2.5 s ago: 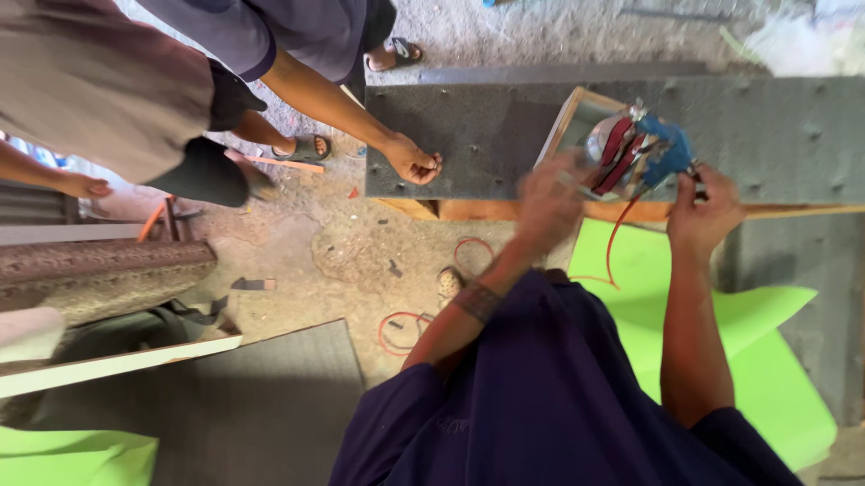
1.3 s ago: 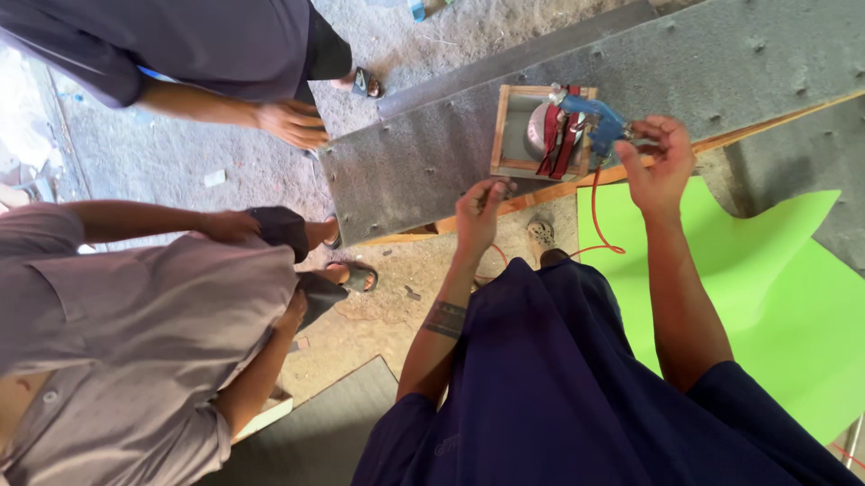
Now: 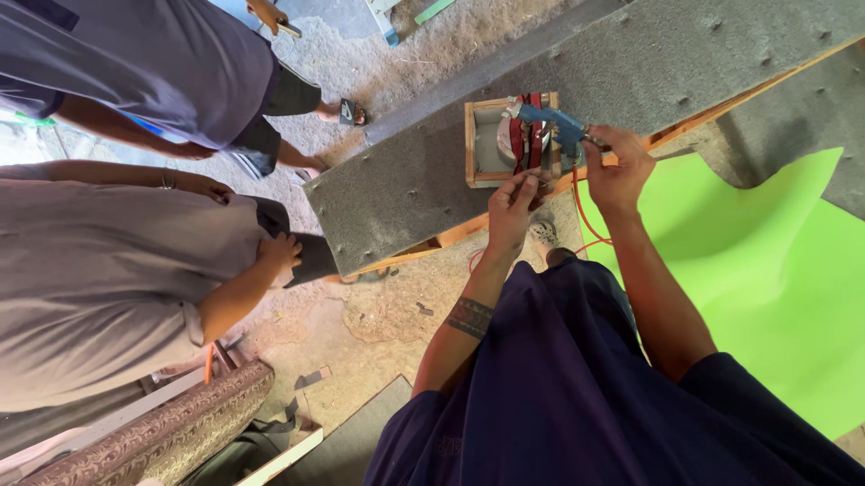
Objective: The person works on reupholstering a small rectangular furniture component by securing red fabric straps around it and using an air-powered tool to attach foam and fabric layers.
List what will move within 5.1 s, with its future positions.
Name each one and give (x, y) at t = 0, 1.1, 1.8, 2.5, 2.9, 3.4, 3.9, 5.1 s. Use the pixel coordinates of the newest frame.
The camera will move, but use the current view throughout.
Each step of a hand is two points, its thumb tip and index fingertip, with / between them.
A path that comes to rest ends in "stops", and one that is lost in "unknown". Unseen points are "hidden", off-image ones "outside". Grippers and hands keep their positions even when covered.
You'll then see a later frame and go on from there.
blue spray gun strapped in a small wooden box: (520, 139) (518, 150) (520, 160) (521, 163) (519, 164) (511, 167) (491, 180) (458, 226)
left hand: (531, 178)/(541, 171) (534, 180)/(542, 172) (538, 188)/(548, 183) (545, 187)/(557, 184) (545, 188)/(554, 182) (554, 189)/(564, 182) (555, 191)/(560, 182) (475, 265)/(462, 251)
right hand: (584, 141)/(590, 133) (585, 153)/(587, 147) (578, 172)/(602, 143) (583, 166)/(584, 161) (585, 167)/(588, 157) (575, 202)/(586, 188) (568, 196)/(576, 183) (509, 248)/(516, 234)

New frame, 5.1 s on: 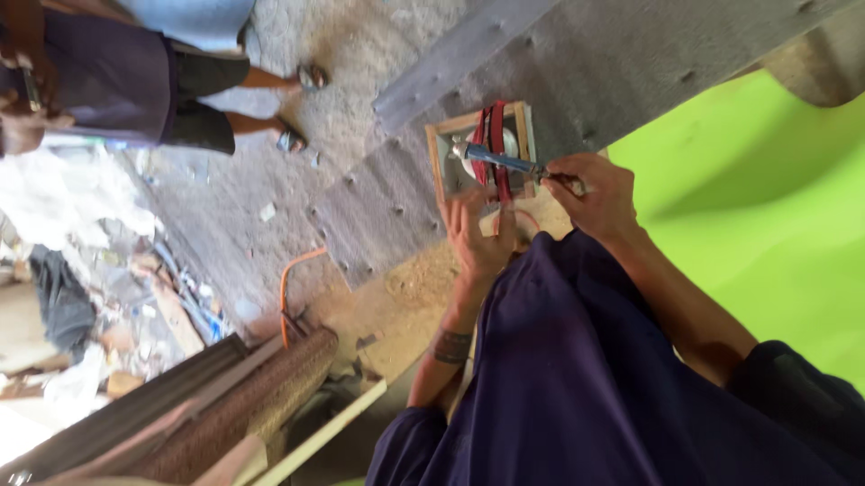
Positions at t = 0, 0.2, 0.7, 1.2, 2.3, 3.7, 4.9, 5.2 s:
blue spray gun strapped in a small wooden box: (487, 157) (502, 145) (517, 138) (516, 139) (504, 153) (494, 161) (480, 240) (533, 259)
left hand: (508, 202)/(492, 188) (531, 178)/(521, 140) (534, 166)/(536, 140) (536, 165)/(537, 138) (533, 170)/(535, 143) (536, 177)/(531, 145) (478, 256)/(443, 276) (519, 285)/(527, 275)
right hand: (547, 179)/(555, 162) (560, 173)/(570, 156) (579, 169)/(578, 159) (579, 158)/(585, 152) (569, 165)/(578, 157) (554, 185)/(570, 155) (509, 238)/(499, 219) (496, 259)/(499, 256)

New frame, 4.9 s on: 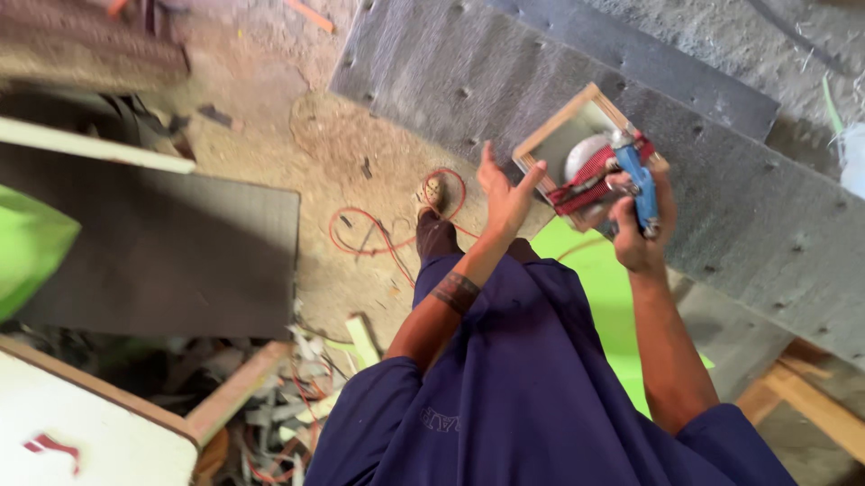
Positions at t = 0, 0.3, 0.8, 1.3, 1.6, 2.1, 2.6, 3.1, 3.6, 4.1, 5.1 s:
blue spray gun strapped in a small wooden box: (595, 165) (587, 221) (576, 216) (532, 224) (527, 227) (530, 220) (546, 247) (520, 237) (517, 238) (512, 242) (512, 244)
left hand: (542, 166)/(488, 146) (532, 220)/(538, 218) (540, 219)/(514, 196) (591, 232)/(614, 208) (580, 231)/(603, 208) (588, 232)/(610, 205) (568, 231)/(580, 186) (570, 237)/(594, 208) (573, 228)/(600, 205) (577, 244)/(595, 213) (574, 242)/(597, 216)
right hand: (622, 193)/(630, 169) (597, 197)/(597, 196) (586, 189)/(600, 189) (575, 219)/(576, 207) (571, 221)/(579, 218) (571, 219)/(577, 209) (557, 224)/(559, 213) (558, 227)/(553, 205) (559, 236)/(554, 206) (562, 231)/(570, 193) (570, 237)/(560, 202)

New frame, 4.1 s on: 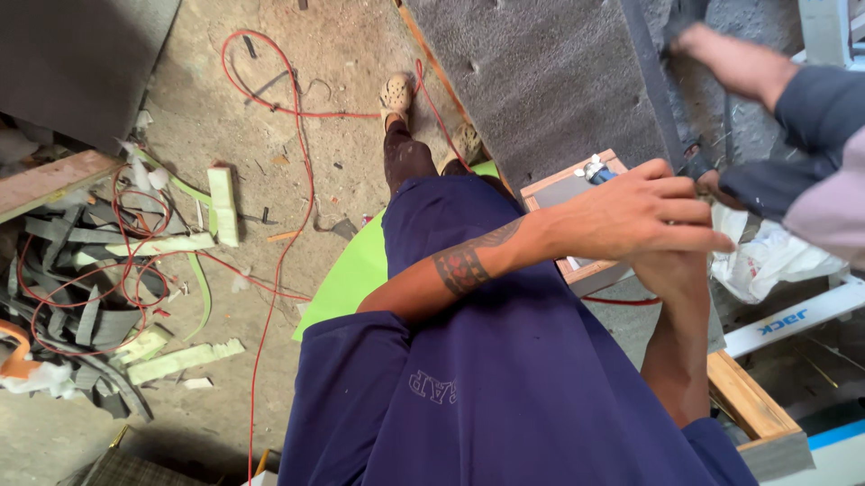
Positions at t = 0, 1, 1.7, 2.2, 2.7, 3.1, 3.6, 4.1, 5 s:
left hand: (682, 259)/(734, 240) (677, 254)/(733, 244) (681, 256)/(736, 241) (681, 259)/(731, 250) (679, 264)/(728, 252) (675, 263)/(719, 249) (673, 268)/(693, 254) (667, 258)/(705, 248) (656, 255)/(658, 246)
right hand: (633, 223)/(666, 187) (632, 231)/(651, 192) (631, 232)/(653, 193) (639, 230)/(661, 196) (637, 234)/(654, 200) (636, 230)/(646, 208) (628, 244)/(639, 221) (630, 238)/(644, 220) (613, 238)/(623, 206)

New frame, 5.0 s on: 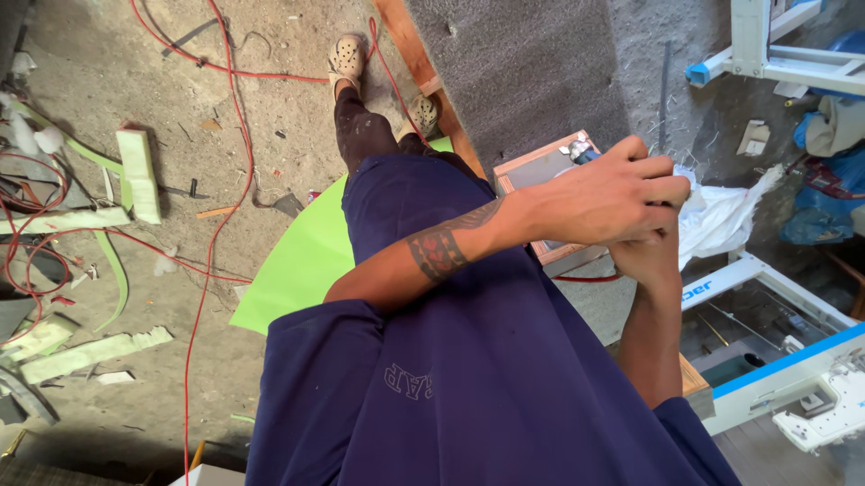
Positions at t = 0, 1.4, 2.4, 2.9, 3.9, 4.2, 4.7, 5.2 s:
blue spray gun strapped in a small wooden box: (560, 192) (547, 143) (554, 144) (554, 133) (724, 126) (757, 145) (776, 164) (796, 189)
left hand: (652, 240)/(654, 230) (620, 231)/(628, 216) (620, 245)/(631, 242) (625, 223)/(645, 219) (754, 210)/(793, 209) (771, 225)/(802, 220) (769, 222)/(796, 217) (778, 227)/(797, 220)
right hand: (601, 221)/(612, 189) (587, 201)/(606, 188) (605, 259)/(615, 240) (622, 239)/(634, 221) (754, 216)/(764, 209) (772, 223)/(792, 218) (776, 238)/(799, 231) (772, 254)/(823, 237)

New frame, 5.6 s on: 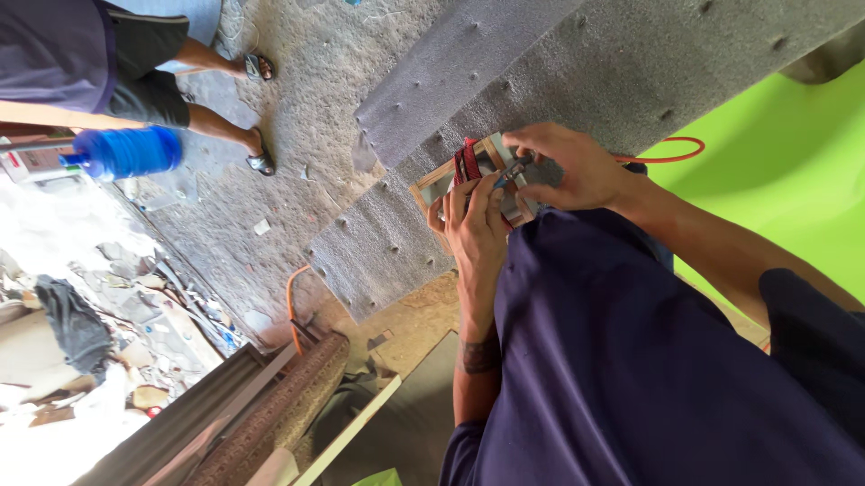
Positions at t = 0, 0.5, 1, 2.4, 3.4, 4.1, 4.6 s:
metal spray gun needle with knob: hidden hidden hidden hidden hidden (539, 158) (531, 196)
left hand: (497, 190)/(494, 175) (494, 194)/(490, 179) (491, 198)/(486, 184) (488, 203)/(485, 190) (484, 206)/(481, 193) (484, 206)/(481, 192) (484, 218)/(481, 205)
right hand: (524, 192)/(514, 142) (524, 185)/(506, 155) (525, 185)/(512, 174) (516, 185)/(513, 172) (506, 192)/(501, 179) (543, 169)/(535, 152) (534, 196)/(525, 188)

